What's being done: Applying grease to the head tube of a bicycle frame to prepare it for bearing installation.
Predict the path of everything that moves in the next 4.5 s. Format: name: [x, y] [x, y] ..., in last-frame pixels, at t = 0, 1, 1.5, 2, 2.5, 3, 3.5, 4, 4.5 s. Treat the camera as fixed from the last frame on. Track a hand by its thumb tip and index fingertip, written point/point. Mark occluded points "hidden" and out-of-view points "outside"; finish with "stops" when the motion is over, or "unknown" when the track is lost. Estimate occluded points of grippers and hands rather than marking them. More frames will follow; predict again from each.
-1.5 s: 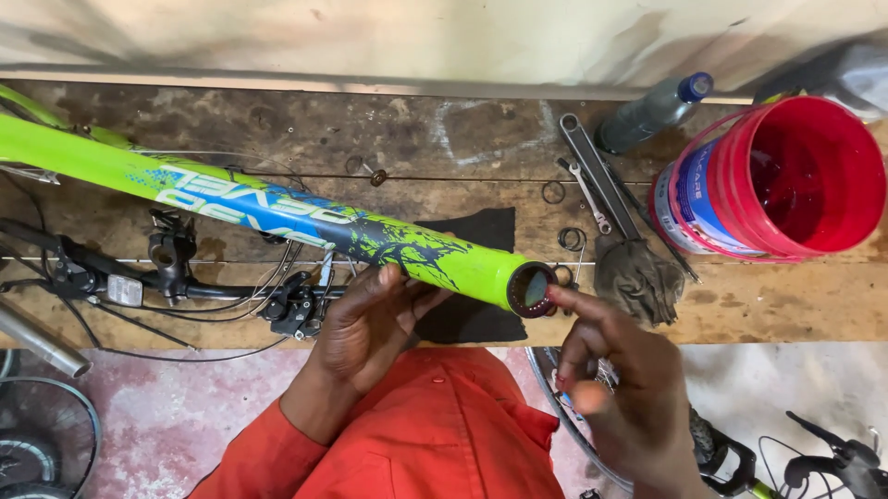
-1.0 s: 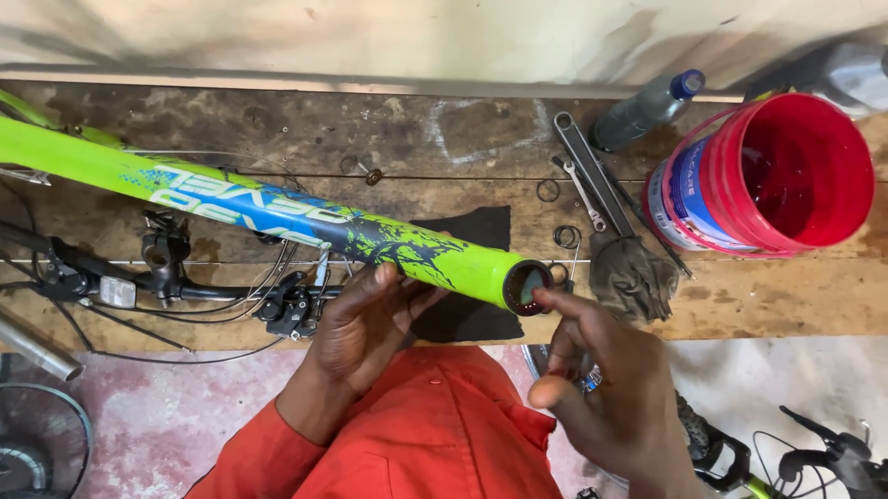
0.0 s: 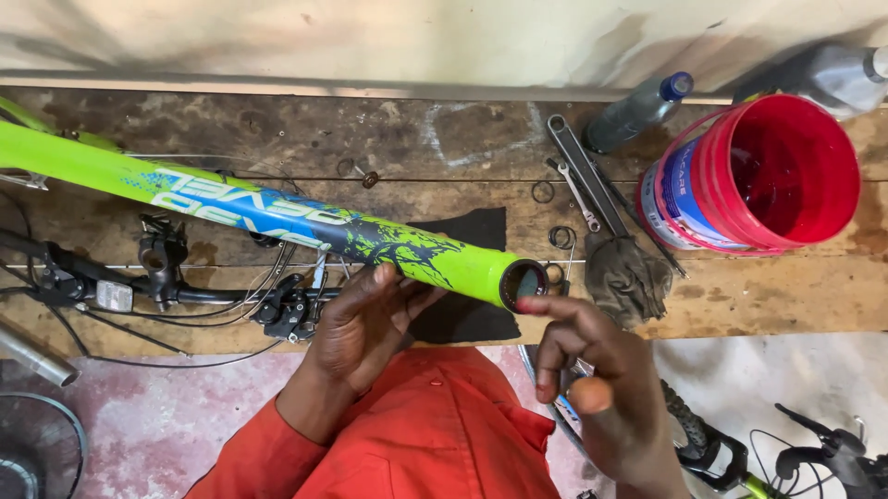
right hand: [597, 395]/[521, 310] [600, 376]/[511, 313] [602, 377]/[537, 291] [565, 384]/[507, 309] [563, 382]/[509, 303] [578, 379]/[521, 292] [584, 385]/[528, 290] [595, 398]/[521, 298] [557, 410]/[511, 293]

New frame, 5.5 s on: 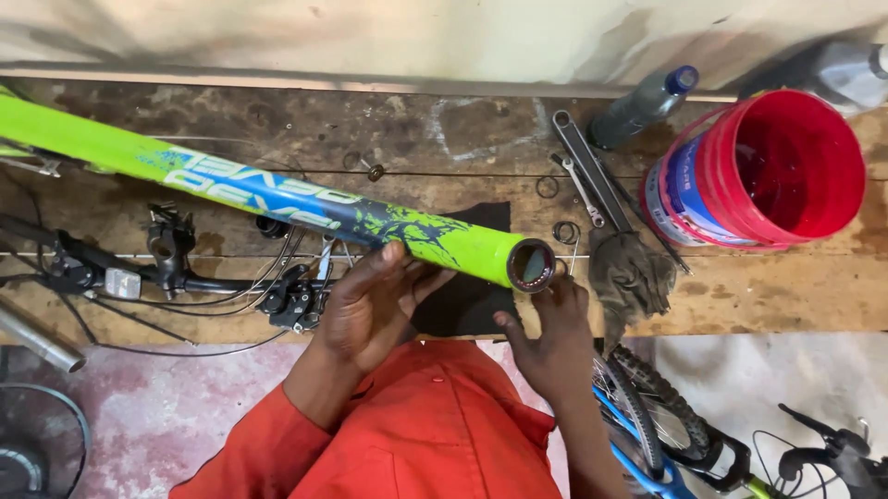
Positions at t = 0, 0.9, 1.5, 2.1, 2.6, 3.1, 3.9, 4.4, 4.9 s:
right hand: [495, 316]/[523, 284] [465, 311]/[487, 265] [469, 301]/[484, 259] [611, 278]/[529, 268] [685, 335]/[587, 242] [591, 353]/[569, 243] [527, 359]/[557, 257] [526, 361]/[545, 260] [527, 364]/[540, 256]

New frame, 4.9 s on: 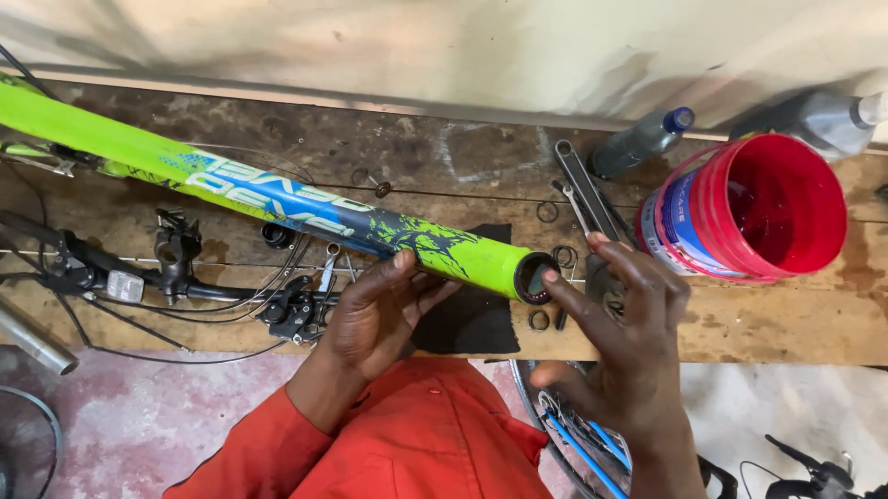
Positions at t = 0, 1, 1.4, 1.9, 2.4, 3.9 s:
right hand: [530, 381]/[545, 278] [455, 347]/[473, 294] [437, 338]/[452, 288] [468, 316]/[476, 289] [539, 301]/[484, 293] [640, 289]/[676, 251]

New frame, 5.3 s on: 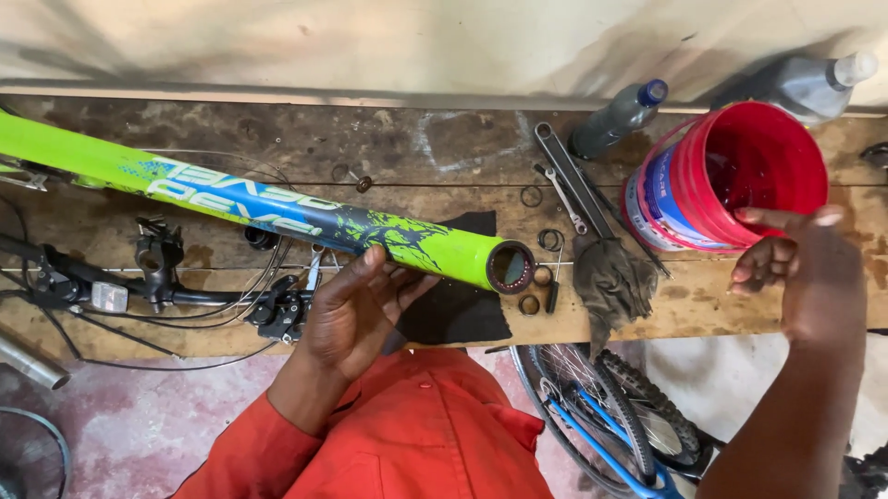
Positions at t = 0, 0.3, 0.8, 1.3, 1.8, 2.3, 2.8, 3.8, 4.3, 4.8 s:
green and blue bicycle frame: [258, 205] [257, 206] [258, 204] [258, 207] [259, 208] [258, 207] [261, 204] [265, 193] stops
left hand: [377, 253]/[399, 238] [378, 256]/[400, 243] [376, 248]/[404, 236] [378, 248]/[400, 237] [377, 251]/[402, 241] [377, 250]/[402, 240] [384, 252]/[400, 238] [388, 241]/[409, 225] stops
right hand: [798, 223]/[740, 218] [855, 223]/[714, 226] [474, 332]/[497, 286] [448, 321]/[468, 276] [440, 333]/[457, 282] [477, 298]/[474, 267] [599, 345]/[555, 282] [481, 342]/[517, 236] [457, 322]/[510, 226] [461, 367]/[470, 264]

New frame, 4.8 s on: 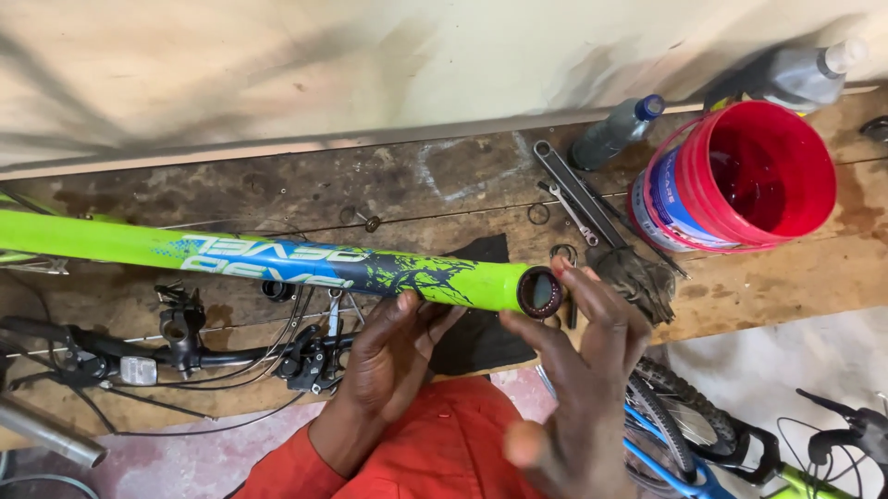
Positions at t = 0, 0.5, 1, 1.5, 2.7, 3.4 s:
left hand: [412, 298]/[422, 300] [409, 303]/[411, 308] [404, 296]/[421, 286] [408, 296]/[424, 287] [406, 293]/[426, 279] [403, 291]/[423, 278]
right hand: [521, 456]/[502, 322] [621, 365]/[583, 312] [469, 368]/[486, 315] [451, 350]/[459, 302] [474, 339]/[483, 297] [517, 329]/[521, 283]

